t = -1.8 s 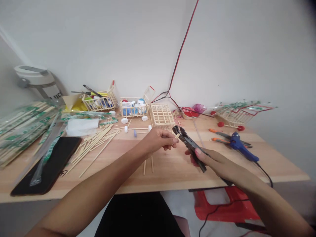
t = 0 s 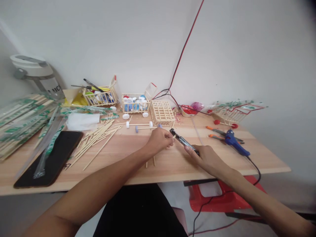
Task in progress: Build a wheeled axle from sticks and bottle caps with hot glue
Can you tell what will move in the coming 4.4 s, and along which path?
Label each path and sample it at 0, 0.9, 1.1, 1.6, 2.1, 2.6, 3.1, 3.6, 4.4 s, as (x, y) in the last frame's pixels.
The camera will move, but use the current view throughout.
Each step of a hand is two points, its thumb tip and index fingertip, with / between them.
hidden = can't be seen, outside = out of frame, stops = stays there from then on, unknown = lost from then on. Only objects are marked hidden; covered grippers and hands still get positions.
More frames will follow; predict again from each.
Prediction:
black cutting pliers: (185, 143) (196, 140) (193, 143) (194, 138) (188, 140) (189, 135) (193, 137) stops
short wooden stick: (174, 137) (177, 136) (179, 138) (175, 134) (169, 126) (168, 125) (169, 124) (151, 120) (153, 123)
short wooden stick: (175, 138) (178, 138) (179, 139) (176, 135) (171, 127) (170, 126) (171, 126) (162, 123) (155, 125)
left hand: (174, 140)/(174, 143) (183, 140)/(179, 141) (185, 140)/(182, 143) (179, 137)/(176, 138) (172, 126)/(171, 127) (170, 127)/(169, 127) (171, 128)/(171, 128) (154, 123)/(154, 123) (157, 129)/(156, 128)
right hand: (185, 147)/(195, 159) (198, 142)/(199, 158) (198, 146)/(195, 159) (194, 143)/(202, 156) (186, 143)/(196, 148) (183, 138)/(196, 135) (174, 125)/(171, 125) (163, 117)/(163, 121) (156, 126)/(157, 127)

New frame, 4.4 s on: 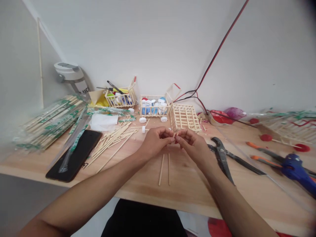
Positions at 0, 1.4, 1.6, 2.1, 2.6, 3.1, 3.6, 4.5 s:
long wooden stick: (161, 170) (161, 170) (161, 170) (161, 170) (161, 170) (161, 170) (173, 184) (175, 188)
long wooden stick: (169, 169) (169, 169) (169, 169) (169, 169) (169, 169) (169, 169) (175, 183) (176, 187)
short wooden stick: (172, 132) hidden hidden (161, 146) stops
short wooden stick: (175, 135) (170, 147) (170, 147) (171, 147) (173, 147) (179, 138) (193, 133) hidden
left hand: (176, 141)/(175, 139) (161, 143)/(163, 140) (162, 143)/(162, 143) (164, 163)/(167, 166) (156, 162)/(162, 166) (166, 171)/(170, 174) (172, 171)/(170, 176) (175, 175)/(173, 175)
right hand: (175, 137)/(177, 137) (172, 147)/(171, 148) (172, 147)/(171, 148) (173, 146)/(172, 147) (174, 145)/(173, 146) (180, 135)/(181, 137) (195, 126)/(196, 129) (194, 127)/(194, 131)

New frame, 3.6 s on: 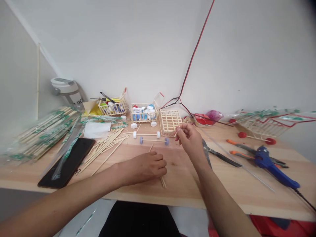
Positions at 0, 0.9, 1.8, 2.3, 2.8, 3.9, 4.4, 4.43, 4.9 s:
long wooden stick: (162, 182) (164, 186) (158, 142) (153, 149) (153, 144) (160, 151) (153, 157) stops
long wooden stick: (164, 181) (166, 186) (162, 146) (161, 148) (161, 148) (164, 151) (159, 155) (159, 156) (157, 156)
left hand: (160, 170)/(159, 174) (163, 172)/(161, 174) (165, 146)/(160, 145) (161, 147)/(156, 150) (162, 150)/(158, 151) (162, 154)/(161, 157) (160, 150)/(158, 155) (160, 150)/(158, 155) (160, 148)/(154, 156)
right hand: (177, 127)/(178, 130) (177, 129)/(178, 132) (161, 141)/(163, 144) (158, 142)/(164, 147) (157, 145)/(158, 148) (160, 150)/(164, 156) (156, 154)/(155, 159) (156, 155)/(155, 159) (155, 155)/(158, 161)

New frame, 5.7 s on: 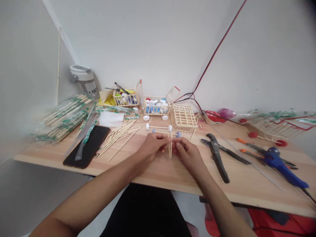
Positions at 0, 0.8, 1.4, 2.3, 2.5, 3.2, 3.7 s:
long wooden stick: (169, 146) (169, 147) (171, 148) (172, 154) (172, 154) (167, 148) (168, 148)
long wooden stick: (171, 146) (172, 148) (171, 148) (173, 153) (173, 153) (170, 147) (171, 148)
left hand: (177, 139)/(171, 145) (178, 142)/(174, 146) (178, 142)/(175, 145) (181, 147)/(182, 147) (181, 148)/(182, 146) (181, 143)/(179, 146) (181, 144)/(180, 146)
right hand: (176, 143)/(172, 141) (179, 139)/(178, 140) (181, 140)/(175, 139) (185, 136)/(183, 139) (185, 136)/(183, 140) (183, 138)/(180, 139) (183, 139)/(180, 140)

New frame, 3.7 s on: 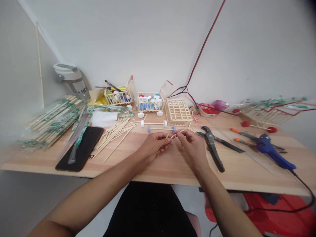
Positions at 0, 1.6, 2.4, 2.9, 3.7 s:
blue hot glue gun: (271, 150) (271, 141) (283, 145) outside (216, 135)
long wooden stick: (163, 144) (165, 136) (164, 139) (163, 137) (166, 136)
long wooden stick: (166, 144) (168, 137) (166, 139) (166, 136) (169, 136)
short wooden stick: (178, 133) (179, 140) stops
left hand: (176, 139)/(175, 140) (176, 132)/(174, 132) (176, 133)/(174, 133) (176, 129)/(173, 133) (178, 133)/(174, 134)
right hand: (178, 133)/(175, 135) (264, 149)/(261, 148) (273, 149)/(282, 147) outside/(314, 141) (209, 145)/(206, 143)

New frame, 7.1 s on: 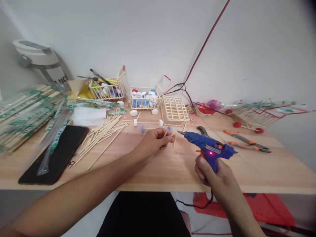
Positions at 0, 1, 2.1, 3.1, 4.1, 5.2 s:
long wooden stick: (164, 134) (165, 134) (166, 135) (166, 135) (163, 136) (152, 163)
long wooden stick: (170, 136) (171, 135) (172, 137) (172, 137) (171, 137) (170, 127)
left hand: (178, 136)/(172, 139) (177, 135)/(173, 139) (177, 134)/(178, 140) (177, 133)/(177, 141) (178, 135)/(173, 142) (170, 128)/(171, 135)

